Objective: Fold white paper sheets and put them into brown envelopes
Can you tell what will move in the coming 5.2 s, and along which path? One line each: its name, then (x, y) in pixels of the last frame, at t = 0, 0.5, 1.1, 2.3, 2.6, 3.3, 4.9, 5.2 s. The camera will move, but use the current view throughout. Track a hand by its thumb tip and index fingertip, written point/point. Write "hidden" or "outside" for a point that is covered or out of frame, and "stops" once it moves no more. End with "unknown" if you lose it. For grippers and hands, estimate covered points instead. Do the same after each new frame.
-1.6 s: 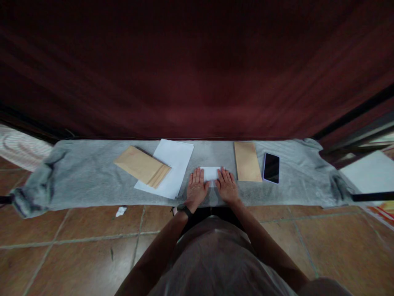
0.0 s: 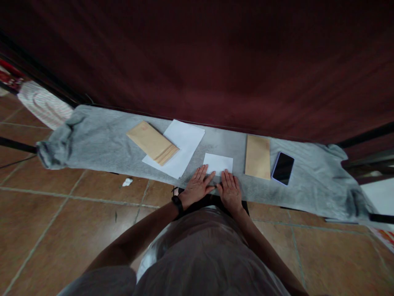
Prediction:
folded white paper sheet: (218, 165) (220, 164) (222, 163) (218, 171) (216, 171) stops
brown envelope: (150, 141) (150, 141) (150, 141) (150, 141) (150, 141) (150, 141) (145, 139) (133, 141)
left hand: (213, 189)/(214, 173) (210, 185)/(207, 170) (210, 164)/(212, 155) (202, 181)/(212, 179) (206, 186)/(214, 179) (212, 186)/(211, 169) (152, 152)/(142, 149) (138, 152)/(130, 156)
right hand: (218, 185)/(222, 173) (223, 186)/(228, 174) (223, 186)/(228, 174) (224, 188)/(220, 182) (219, 181)/(218, 171) (224, 182)/(230, 171) (228, 176)/(231, 171) (228, 176)/(231, 170)

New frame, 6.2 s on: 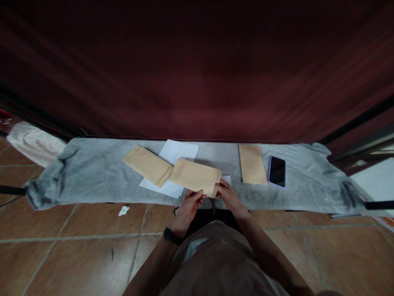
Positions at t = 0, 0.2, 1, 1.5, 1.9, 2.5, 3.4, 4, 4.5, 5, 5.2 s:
folded white paper sheet: (224, 180) (224, 180) (224, 180) (224, 180) (219, 185) (216, 186) (224, 186) (229, 184) hidden hidden hidden
brown envelope: (196, 177) (198, 178) (201, 188) (203, 189) (181, 192) (176, 195) (184, 190) (200, 187) (210, 185) (215, 180) (214, 180)
left hand: (205, 190)/(202, 191) (208, 195)/(207, 198) (210, 201)/(214, 178) (210, 200)/(216, 179) (193, 198)/(192, 176) (188, 201)/(186, 178) (195, 197)/(197, 175) (210, 199)/(215, 176) (216, 198)/(227, 179) (211, 191)/(204, 175) (203, 191)/(198, 187)
right hand: (213, 186)/(209, 182) (215, 185)/(212, 182) (223, 189)/(220, 187) (224, 189)/(219, 194) (226, 189)/(231, 184) (229, 187)/(229, 183) (233, 186)/(231, 190) (228, 188)/(225, 190) (229, 190)/(225, 187) (232, 187)/(228, 188) (231, 187)/(227, 189)

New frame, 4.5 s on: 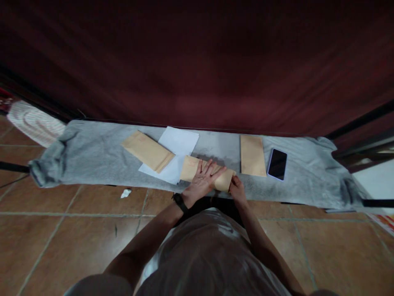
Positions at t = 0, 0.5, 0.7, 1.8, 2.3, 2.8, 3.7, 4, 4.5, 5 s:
brown envelope: (207, 173) (212, 169) (211, 169) (211, 167) (213, 167) (213, 167) (214, 162) stops
left hand: (213, 186)/(225, 168) (208, 179)/(202, 164) (200, 179)/(196, 175) (212, 177)/(207, 177) (213, 176)/(207, 177) (212, 176)/(207, 177) (210, 169)/(209, 167) unknown
right hand: (226, 179)/(223, 177) (229, 177)/(225, 178) (229, 176)/(225, 178) (230, 180)/(227, 178) (230, 182)/(228, 181) (229, 183)/(226, 182) (233, 182)/(232, 179) (230, 181)/(230, 172) (226, 181)/(222, 172) (225, 180)/(222, 174)

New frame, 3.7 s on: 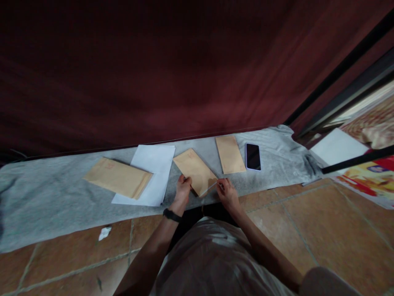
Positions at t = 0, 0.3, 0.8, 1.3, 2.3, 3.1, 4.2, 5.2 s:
right hand: (217, 186)/(215, 183) (215, 185)/(213, 177) (211, 187)/(205, 179) (210, 186)/(206, 181) (208, 187)/(205, 182) (209, 187)/(205, 182) (213, 180)/(211, 181) (209, 195)/(204, 187)

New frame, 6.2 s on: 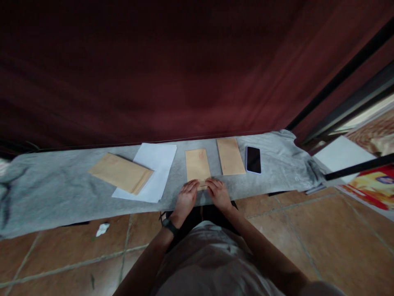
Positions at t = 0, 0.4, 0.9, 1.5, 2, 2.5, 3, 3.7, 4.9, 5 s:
brown envelope: (198, 169) (199, 168) (199, 168) (198, 168) (198, 167) (198, 169) (204, 156) (199, 167) stops
left hand: (196, 190)/(201, 185) (198, 196)/(201, 187) (204, 202)/(204, 189) (207, 168)/(207, 158) (198, 185)/(199, 174) (193, 188)/(187, 177) (199, 178)/(194, 173) (192, 186)/(191, 178) (206, 179)/(211, 170) (206, 183)/(209, 173)
right hand: (208, 189)/(203, 184) (202, 202)/(199, 191) (208, 201)/(203, 189) (207, 199)/(202, 189) (201, 199)/(199, 188) (202, 196)/(199, 188) (212, 175)/(209, 180) (204, 195)/(200, 185) (202, 198)/(201, 186) (203, 199)/(202, 187)

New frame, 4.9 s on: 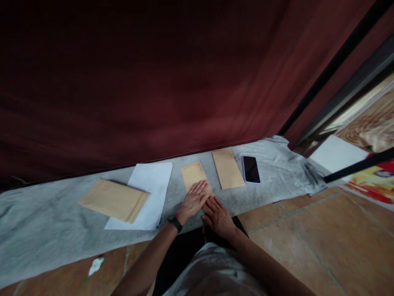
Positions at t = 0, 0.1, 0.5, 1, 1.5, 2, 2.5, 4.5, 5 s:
brown envelope: (196, 182) (197, 181) (198, 183) (196, 182) (195, 182) (197, 185) (197, 183) (228, 168) (228, 167)
left hand: (206, 196)/(209, 185) (206, 201)/(208, 189) (207, 221)/(208, 203) (207, 224)/(206, 205) (207, 223)/(207, 206) (207, 223)/(208, 206) (205, 221)/(206, 206) (222, 191)/(221, 181) (221, 188)/(225, 182)
right hand: (203, 218)/(201, 205) (204, 219)/(201, 206) (212, 216)/(206, 205) (200, 196)/(198, 186) (201, 195)/(200, 183) (215, 209)/(212, 200) (213, 199)/(212, 197) unknown

